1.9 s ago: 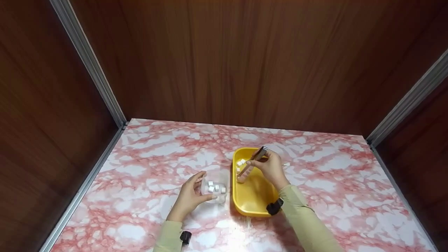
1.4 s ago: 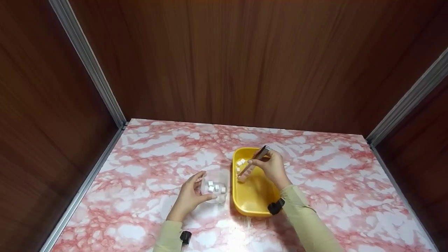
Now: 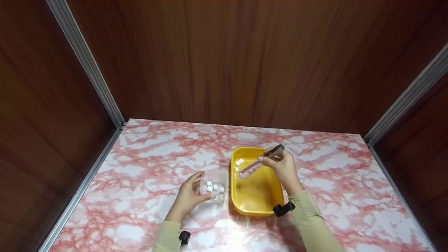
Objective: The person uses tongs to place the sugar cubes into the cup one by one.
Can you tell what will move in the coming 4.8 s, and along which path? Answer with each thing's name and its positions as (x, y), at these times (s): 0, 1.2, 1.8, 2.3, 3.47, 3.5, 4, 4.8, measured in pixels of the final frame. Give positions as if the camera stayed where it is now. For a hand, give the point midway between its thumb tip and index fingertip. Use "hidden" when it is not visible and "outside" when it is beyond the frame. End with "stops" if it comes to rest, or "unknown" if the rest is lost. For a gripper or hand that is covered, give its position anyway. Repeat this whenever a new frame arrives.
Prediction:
metal tongs with pink tips: (261, 161) (260, 161) (250, 162) (241, 165) (236, 168) (236, 168) (237, 167) (243, 164)
white sugar cube: (240, 174) (236, 174) (227, 177) (220, 181) (216, 185) stops
right hand: (265, 153) (265, 153) (255, 154) (245, 158) (239, 161) (239, 161) (241, 161) (248, 155)

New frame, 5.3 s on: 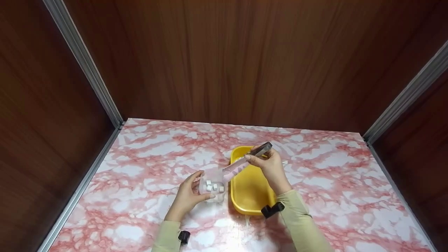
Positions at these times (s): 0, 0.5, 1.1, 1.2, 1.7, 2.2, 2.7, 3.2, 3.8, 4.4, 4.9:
metal tongs with pink tips: (247, 160) (253, 157) (259, 152) (260, 152) (262, 149) (263, 149) (262, 149) (261, 148) (258, 149) stops
right hand: (252, 150) (259, 147) (265, 143) (266, 143) (267, 141) (268, 141) (267, 141) (266, 140) (263, 142) (260, 143) (259, 143)

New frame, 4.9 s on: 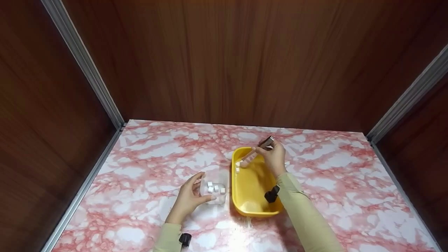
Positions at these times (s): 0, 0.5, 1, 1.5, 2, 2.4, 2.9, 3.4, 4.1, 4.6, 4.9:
metal tongs with pink tips: (257, 151) (258, 151) (260, 151) (262, 152) (264, 152) (265, 152) (265, 153) (263, 154) (255, 155) (248, 158) (243, 162)
white sugar cube: (242, 162) (242, 162) (241, 163) (241, 163) (241, 163) (240, 162) (239, 162) (237, 163) (228, 166) (222, 171) (218, 176)
right hand: (260, 144) (261, 144) (264, 145) (267, 145) (270, 145) (271, 144) (272, 144) (270, 144) (263, 145) (255, 148) (250, 152)

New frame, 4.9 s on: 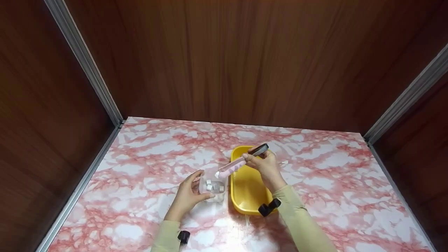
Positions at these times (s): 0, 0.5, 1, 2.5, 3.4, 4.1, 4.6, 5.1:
metal tongs with pink tips: (242, 160) (237, 162) (236, 164) (249, 157) (261, 153) (257, 152) (252, 154) (251, 155)
right hand: (250, 150) (244, 153) (241, 155) (254, 146) (267, 142) (262, 143) (257, 145) (255, 146)

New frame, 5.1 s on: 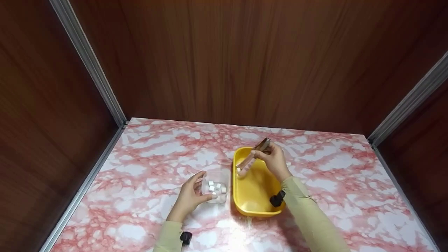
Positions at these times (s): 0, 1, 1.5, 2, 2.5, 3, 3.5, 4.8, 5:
metal tongs with pink tips: (253, 156) (251, 158) (251, 158) (255, 157) (264, 157) (268, 158) (267, 157) (250, 161) (246, 163)
white sugar cube: (239, 169) (238, 170) (238, 171) (241, 169) (247, 170) (247, 169) (245, 169) (228, 175) (224, 178)
right hand: (257, 148) (253, 151) (253, 151) (259, 150) (268, 150) (273, 149) (272, 148) (257, 151) (252, 154)

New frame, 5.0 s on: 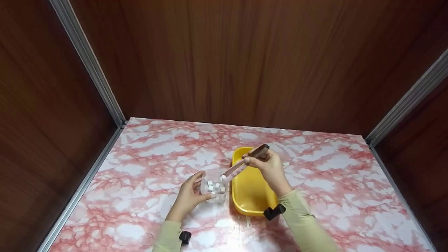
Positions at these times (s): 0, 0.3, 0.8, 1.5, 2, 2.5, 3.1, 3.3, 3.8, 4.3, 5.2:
metal tongs with pink tips: (245, 162) (241, 164) (238, 166) (234, 169) (233, 170) (236, 167) (241, 164) (246, 163) (254, 159) (260, 154) (259, 149)
white sugar cube: (223, 178) (220, 181) (219, 183) (217, 186) hidden hidden hidden hidden hidden hidden hidden
right hand: (251, 154) (246, 156) (241, 159) (237, 163) (236, 164) (239, 159) (246, 155) (252, 152) (260, 149) (265, 143) (264, 139)

